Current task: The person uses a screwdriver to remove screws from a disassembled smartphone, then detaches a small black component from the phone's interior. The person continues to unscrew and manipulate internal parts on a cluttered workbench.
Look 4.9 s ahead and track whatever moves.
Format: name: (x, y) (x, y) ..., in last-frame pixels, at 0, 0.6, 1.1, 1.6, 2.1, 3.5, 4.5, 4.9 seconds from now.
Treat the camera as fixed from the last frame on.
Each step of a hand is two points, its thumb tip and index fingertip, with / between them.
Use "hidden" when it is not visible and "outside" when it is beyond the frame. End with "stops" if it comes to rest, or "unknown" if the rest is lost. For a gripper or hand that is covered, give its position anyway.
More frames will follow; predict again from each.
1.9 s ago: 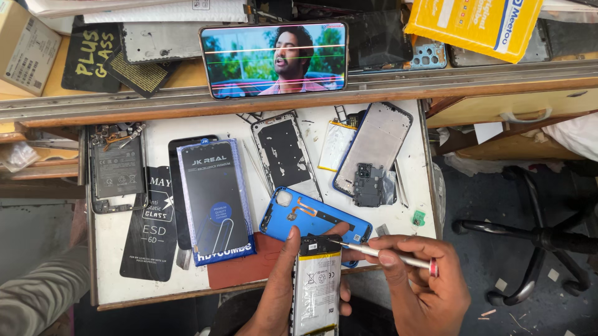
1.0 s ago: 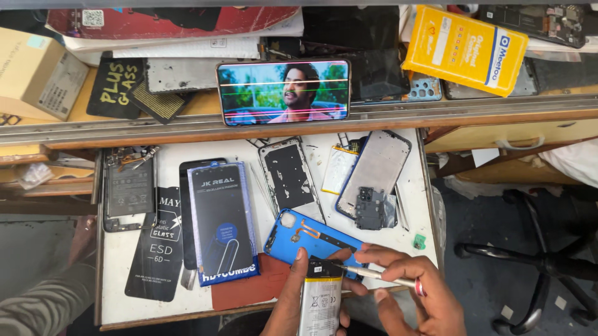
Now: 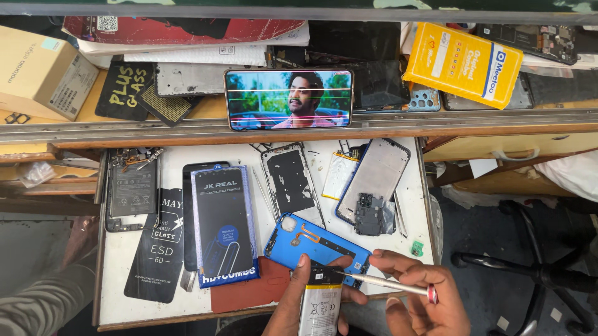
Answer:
left hand: (300, 253)/(353, 264) (290, 250)/(340, 255) (283, 246)/(342, 255) (285, 244)/(341, 249) (290, 248)/(348, 254) (295, 249)/(348, 261) (296, 244)/(350, 259) (292, 244)/(348, 257)
right hand: (381, 287)/(399, 276) (398, 278)/(415, 269) (383, 273)/(394, 264) (388, 286)/(400, 282) (385, 285)/(397, 280) (378, 272)/(383, 261) (378, 284)/(387, 271) (385, 284)/(399, 270)

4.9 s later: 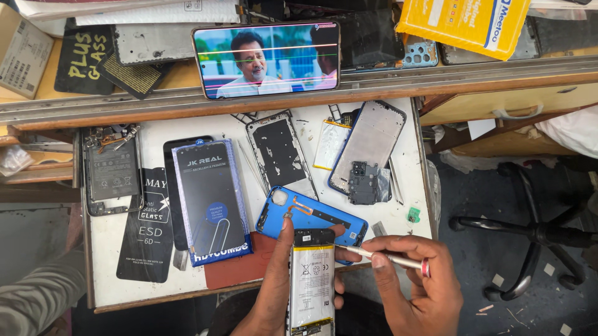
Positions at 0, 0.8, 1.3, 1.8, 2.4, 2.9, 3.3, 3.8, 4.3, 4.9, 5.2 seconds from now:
opened smartphone with exposed white battery: (312, 287) (313, 284) (318, 286) (318, 288) (323, 293) (319, 294) (320, 293) stops
silver precision screwdriver with red cap: (381, 257) (392, 249) (373, 260) (368, 259) (371, 253) (370, 255) (375, 257) (391, 249) (393, 251) (378, 252) (372, 253)
left hand: (282, 221)/(342, 231) (279, 218)/(338, 226) (285, 221)/(351, 226) (281, 224)/(348, 229) (293, 231)/(347, 241) (289, 232)/(346, 238) (290, 231)/(344, 240) (283, 225)/(338, 226) (286, 225)/(342, 228) (293, 229)/(346, 230) (288, 227)/(351, 246)
right hand: (380, 257)/(394, 243) (387, 248)/(402, 239) (371, 257)/(384, 247) (359, 263)/(376, 267) (372, 256)/(383, 246) (372, 254)/(381, 241) (369, 260)/(382, 245) (385, 249)/(400, 237) (390, 251)/(406, 240) (371, 251)/(389, 243) (362, 257)/(379, 257)

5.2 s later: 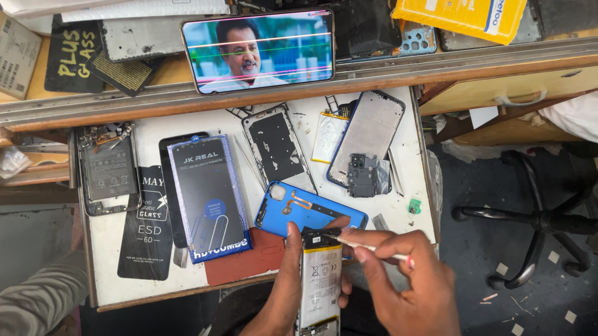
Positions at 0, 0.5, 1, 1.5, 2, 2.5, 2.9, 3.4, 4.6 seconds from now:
silver precision screwdriver with red cap: (371, 248) (377, 246) (378, 248) (382, 249) (396, 243) (396, 246) (369, 257) (362, 262) (367, 254)
left hand: (286, 223)/(351, 241) (294, 229)/(349, 232) (294, 226)/(349, 230) (290, 224)/(347, 228) (273, 222)/(329, 213) (278, 220)/(336, 221) (284, 221)/(345, 221) (284, 224)/(343, 221) (298, 225)/(349, 238)
right hand: (361, 253)/(378, 252) (378, 243)/(393, 233) (382, 249)/(398, 233) (379, 250)/(396, 236) (389, 245)/(405, 234) (390, 246)/(408, 234) (363, 256)/(378, 244) (353, 260)/(372, 261) (361, 259)/(379, 246)

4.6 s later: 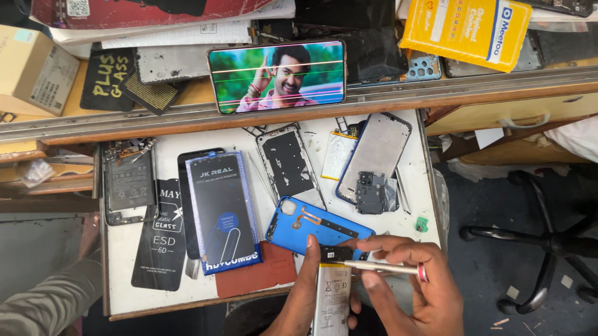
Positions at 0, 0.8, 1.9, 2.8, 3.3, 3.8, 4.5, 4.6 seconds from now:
silver precision screwdriver with red cap: (377, 267) (405, 256) (385, 272) (384, 265) (388, 258) (389, 263) (407, 270) (404, 270)
left hand: (309, 237)/(359, 252) (289, 234)/(345, 230) (297, 239)/(359, 242) (312, 238)/(367, 274) (316, 232)/(371, 245) (312, 236)/(365, 247) (306, 236)/(364, 246) (309, 238)/(367, 250)
right hand: (372, 272)/(390, 259) (396, 253)/(413, 244) (376, 269)/(399, 263) (380, 268)/(393, 253) (385, 267)/(404, 249) (384, 264)/(401, 254) (405, 265)/(433, 252) (400, 264)/(428, 252)

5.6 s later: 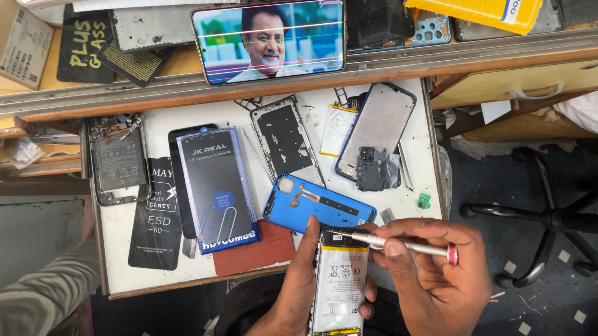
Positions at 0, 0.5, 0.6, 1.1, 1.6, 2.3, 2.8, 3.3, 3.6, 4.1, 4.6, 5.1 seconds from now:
opened smartphone with exposed white battery: (339, 287) (338, 285) (338, 286) (338, 285) (338, 286) (339, 283) (338, 284) (332, 287) (333, 289) (329, 295) (309, 290) (312, 289)
silver precision screwdriver with red cap: (396, 244) (396, 243) (396, 244) (394, 244) (392, 244) (396, 246) (397, 247) (383, 245) (388, 248) (389, 269) (385, 233) (383, 230)
left hand: (306, 219)/(372, 233) (305, 216)/(373, 234) (305, 218)/(371, 234) (308, 217)/(370, 234) (306, 216)/(369, 239) (308, 216)/(373, 234) (309, 216)/(370, 236) (311, 224)/(362, 246) (313, 226)/(363, 247) (312, 240)/(356, 262) (288, 226)/(341, 245) (290, 223)/(345, 241)
right hand: (394, 240)/(421, 225) (393, 242)/(423, 226) (393, 241)/(421, 227) (390, 243)/(419, 224) (389, 241)/(415, 226) (390, 246)/(415, 232) (391, 248)/(416, 235) (370, 252)/(389, 226) (370, 261)/(397, 239) (377, 263)/(401, 254) (375, 236)/(393, 227) (371, 231)/(390, 220)

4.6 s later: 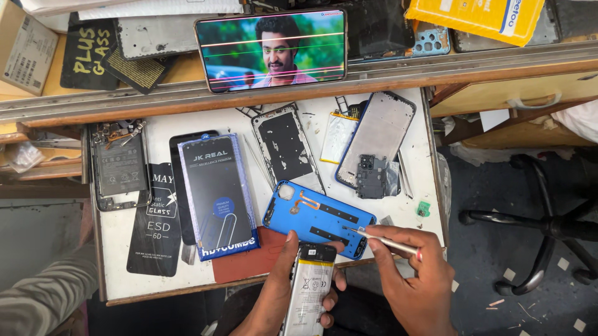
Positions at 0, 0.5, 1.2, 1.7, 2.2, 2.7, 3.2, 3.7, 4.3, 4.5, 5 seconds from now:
opened smartphone with exposed white battery: (309, 297) (312, 296) (328, 298) (331, 299) (330, 299) (333, 298) (330, 297) (329, 295) (325, 289) (325, 292) (317, 299)
silver precision screwdriver with red cap: (385, 241) (384, 237) (393, 265) (391, 265) (390, 263) (378, 282) (381, 276) (378, 280) (369, 286) (377, 286) (399, 250)
left hand: (289, 232)/(342, 251) (290, 229)/(345, 247) (299, 232)/(367, 241) (300, 231)/(369, 243) (301, 232)/(369, 246) (304, 236)/(359, 244) (303, 233)/(359, 245) (306, 232)/(358, 262) (305, 240)/(348, 251) (305, 240)/(353, 259) (298, 238)/(349, 253)
right hand: (376, 244)/(393, 235) (371, 239)/(390, 228) (386, 262)/(416, 247) (386, 261)/(413, 245) (384, 260)/(413, 243) (362, 280)/(384, 283) (363, 273)/(386, 258) (364, 292)/(380, 273) (361, 293)/(370, 281) (366, 278)/(387, 277) (387, 246)/(408, 247)

